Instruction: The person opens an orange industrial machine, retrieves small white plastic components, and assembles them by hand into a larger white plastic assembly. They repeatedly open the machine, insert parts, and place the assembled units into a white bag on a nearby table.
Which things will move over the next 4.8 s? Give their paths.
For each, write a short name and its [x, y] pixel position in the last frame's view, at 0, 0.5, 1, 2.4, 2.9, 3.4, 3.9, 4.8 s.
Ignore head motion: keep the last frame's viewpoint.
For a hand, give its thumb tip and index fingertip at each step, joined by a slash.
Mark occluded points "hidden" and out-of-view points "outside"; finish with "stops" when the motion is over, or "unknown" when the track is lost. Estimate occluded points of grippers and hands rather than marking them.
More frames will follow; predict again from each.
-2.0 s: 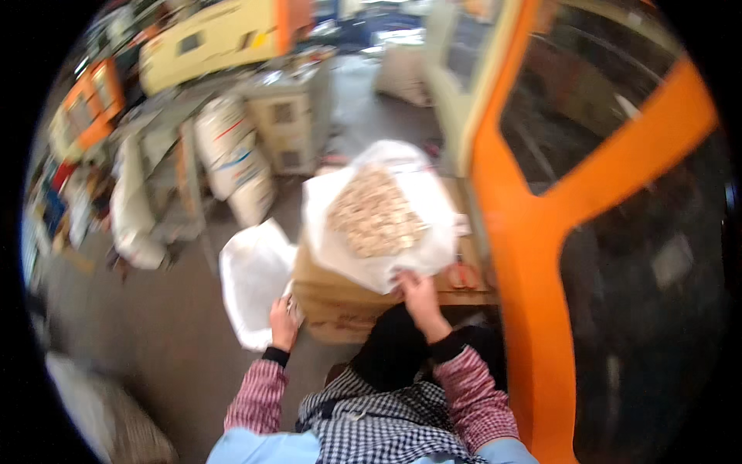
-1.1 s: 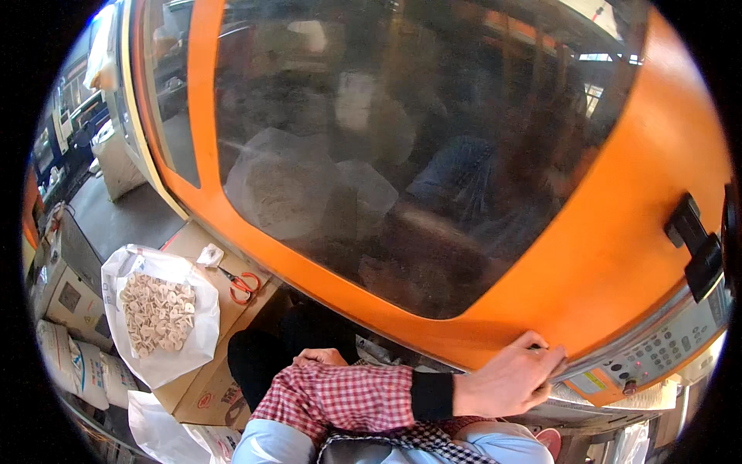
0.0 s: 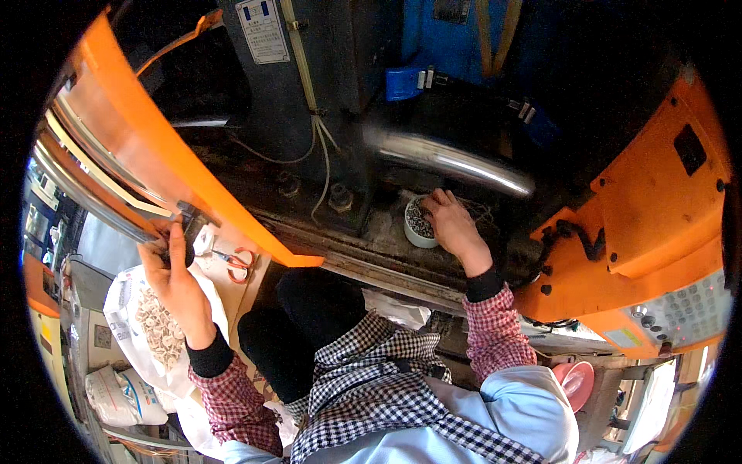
orange sliding machine door: [128, 157] [81, 107] stops
white plastic runner with curved arms: hidden hidden hidden outside outside [231, 337] [221, 335] [221, 335]
left hand: [173, 230]/[164, 216] [305, 265]/[281, 243] [407, 201]/[423, 208] [370, 189]/[378, 198] [333, 276]/[342, 283] [287, 341]/[300, 349] [265, 305]/[281, 315] [327, 227]/[342, 227]
right hand: [433, 216]/[427, 201] [438, 225]/[435, 215] [427, 218]/[423, 211] [406, 89]/[407, 86] outside/[438, 3] [233, 322]/[231, 316] [279, 309]/[276, 301] [390, 21]/[395, 23]

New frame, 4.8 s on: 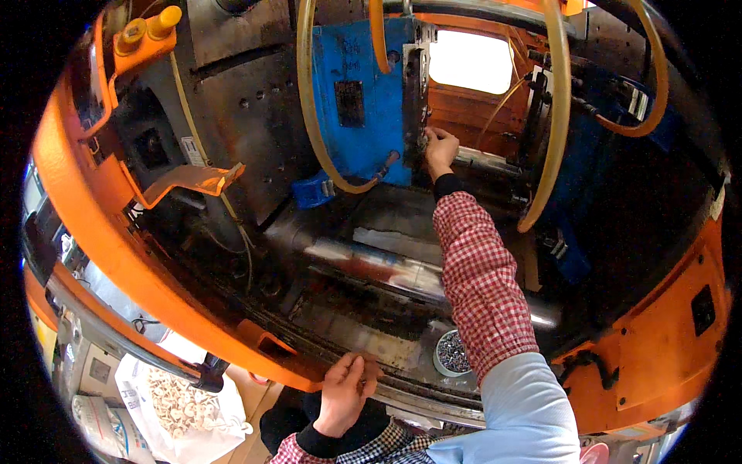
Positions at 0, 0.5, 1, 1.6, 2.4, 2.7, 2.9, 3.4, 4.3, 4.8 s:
left hand: [359, 358]/[374, 359] [358, 355]/[373, 360] [353, 335]/[370, 339] [347, 308]/[373, 320] [357, 337]/[380, 339] [355, 340]/[378, 342] [351, 342]/[374, 344] [349, 346]/[366, 339] [345, 311]/[363, 307] [366, 358]/[374, 341]
right hand: [426, 129]/[429, 132] [424, 134]/[426, 131] [401, 183]/[399, 179] [371, 318]/[368, 309] [427, 110]/[431, 111] [426, 110]/[429, 111] [427, 107]/[430, 106] [426, 119]/[426, 110] [372, 253]/[369, 248] [428, 88]/[433, 87]

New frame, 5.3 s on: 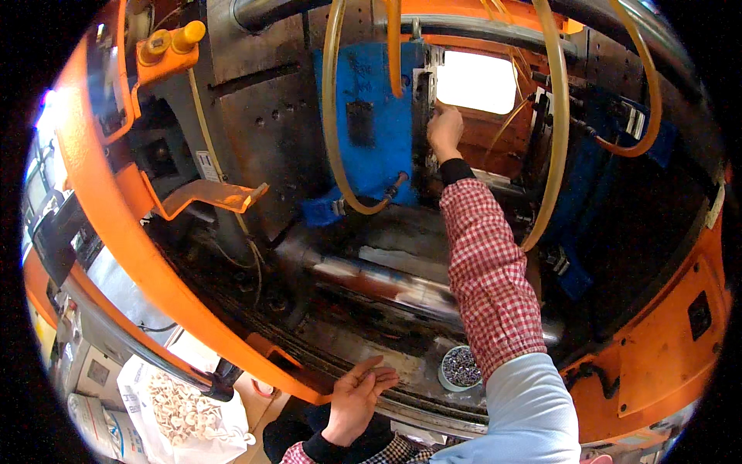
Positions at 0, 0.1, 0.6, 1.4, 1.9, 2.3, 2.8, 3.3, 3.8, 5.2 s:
orange sliding machine door: [107, 244] [107, 244] [107, 244] [107, 244] [103, 224] [102, 229] [103, 229] [123, 200] [275, 299] [231, 366]
white plastic runner with curved arms: [242, 440] [242, 440] [242, 440] [242, 440] [242, 440] [242, 440] [242, 440] [242, 440] [242, 440] [226, 429]
left hand: [371, 374]/[381, 358] [372, 377]/[380, 361] [355, 353]/[370, 346] [306, 408]/[280, 373] [199, 375]/[175, 355] [200, 375]/[176, 357] [207, 372]/[183, 351] [215, 357]/[214, 350] outside/[393, 453] outside
right hand: [433, 113]/[436, 105] [430, 119]/[434, 106] [369, 325]/[368, 312] [428, 179]/[429, 172] [440, 93]/[448, 84] [435, 88]/[446, 78] [435, 98]/[451, 79] [434, 154]/[442, 129] outside [218, 425]/[216, 415]

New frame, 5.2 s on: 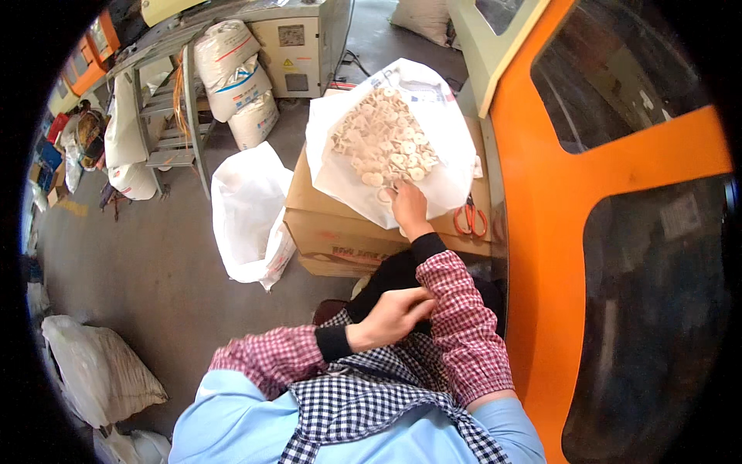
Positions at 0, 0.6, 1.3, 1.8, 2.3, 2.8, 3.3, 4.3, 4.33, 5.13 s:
white plastic runner with curved arms: [388, 197] [380, 241] [370, 248] [357, 245] [362, 231] [377, 278] [374, 235] [376, 248] [377, 254] [382, 234]
white plastic disc with stem: hidden [403, 287] [400, 280] [382, 190] hidden hidden hidden hidden hidden hidden
white plastic disc with stem: hidden [388, 257] [376, 263] [372, 256] [368, 250] hidden hidden hidden hidden hidden
white plastic disc with stem: hidden [354, 189] [338, 210] [331, 269] [332, 191] [355, 298] [377, 250] [389, 236] [395, 255] hidden
white plastic disc with stem: hidden [370, 221] [356, 233] [352, 227] [350, 221] hidden hidden [370, 247] [371, 246] [386, 236]
left hand: [436, 305]/[437, 303] [379, 257]/[385, 256] [368, 263]/[372, 263] [344, 237]/[347, 229] [362, 245]/[364, 246] [359, 262]/[365, 254] [352, 237]/[356, 230] [347, 252]/[350, 244] [346, 252]/[350, 245] [354, 251]/[345, 232]
right hand: [390, 188]/[397, 181] [418, 245]/[401, 236] [394, 287]/[401, 272] [392, 184]/[378, 199] [372, 256]/[370, 244] [381, 256]/[378, 261] [370, 211]/[372, 222] [397, 240]/[395, 234] [397, 241]/[397, 234] [406, 246]/[405, 237]

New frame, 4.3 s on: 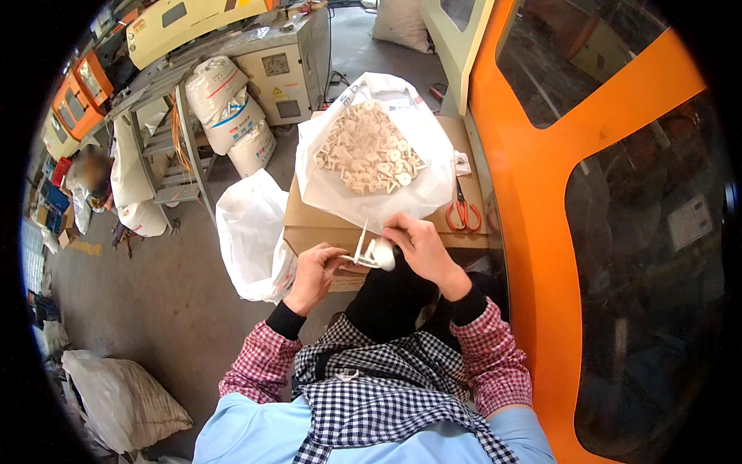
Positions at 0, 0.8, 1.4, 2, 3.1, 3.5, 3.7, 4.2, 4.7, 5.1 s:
white plastic runner with curved arms: [365, 255] [363, 235] [350, 251] [363, 262] [346, 269] [345, 254] [354, 262] [369, 301] [367, 306] [236, 224]
white plastic disc with stem: [384, 255] hidden hidden hidden [375, 186] hidden hidden hidden hidden hidden
white plastic disc with stem: [361, 250] [371, 238] [358, 256] [369, 266] [359, 267] [355, 267] [364, 276] [363, 280] [362, 284] hidden
left hand: [340, 259]/[343, 252] [345, 256]/[336, 240] [347, 256]/[360, 260] [360, 266]/[372, 270] [349, 277]/[351, 268] [348, 267]/[350, 270] [358, 272]/[367, 276] [359, 289]/[363, 281] [352, 299]/[352, 288] [234, 225]/[231, 217]
right hand: [383, 241]/[383, 236] [391, 245]/[390, 236] [387, 280]/[374, 266] [393, 265]/[398, 258] [384, 183]/[369, 201] [354, 265]/[351, 258] [368, 280]/[365, 264] [370, 287]/[373, 289] [364, 271]/[365, 289] [385, 154]/[374, 163]

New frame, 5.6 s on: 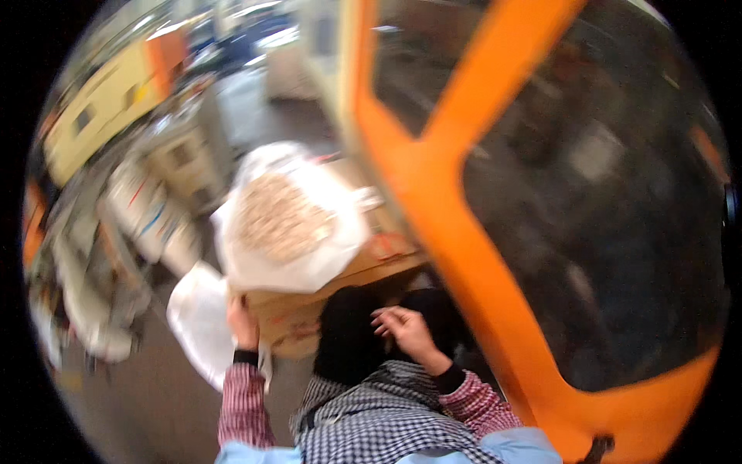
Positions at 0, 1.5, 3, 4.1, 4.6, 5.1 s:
orange sliding machine door: [556, 209] [556, 151] [530, 48] stops
white plastic runner with curved arms: hidden hidden hidden [627, 161] [629, 171] [370, 284]
left hand: [247, 301]/[245, 295] [529, 309]/[533, 294] [544, 311]/[548, 319] [447, 320]/[439, 339] [431, 326]/[430, 336] [393, 335]/[395, 336]
right hand: [384, 315]/[376, 315] [496, 386]/[492, 378] [558, 327]/[558, 321] [630, 168]/[628, 168] [643, 187]/[635, 187] [399, 294]/[402, 288]

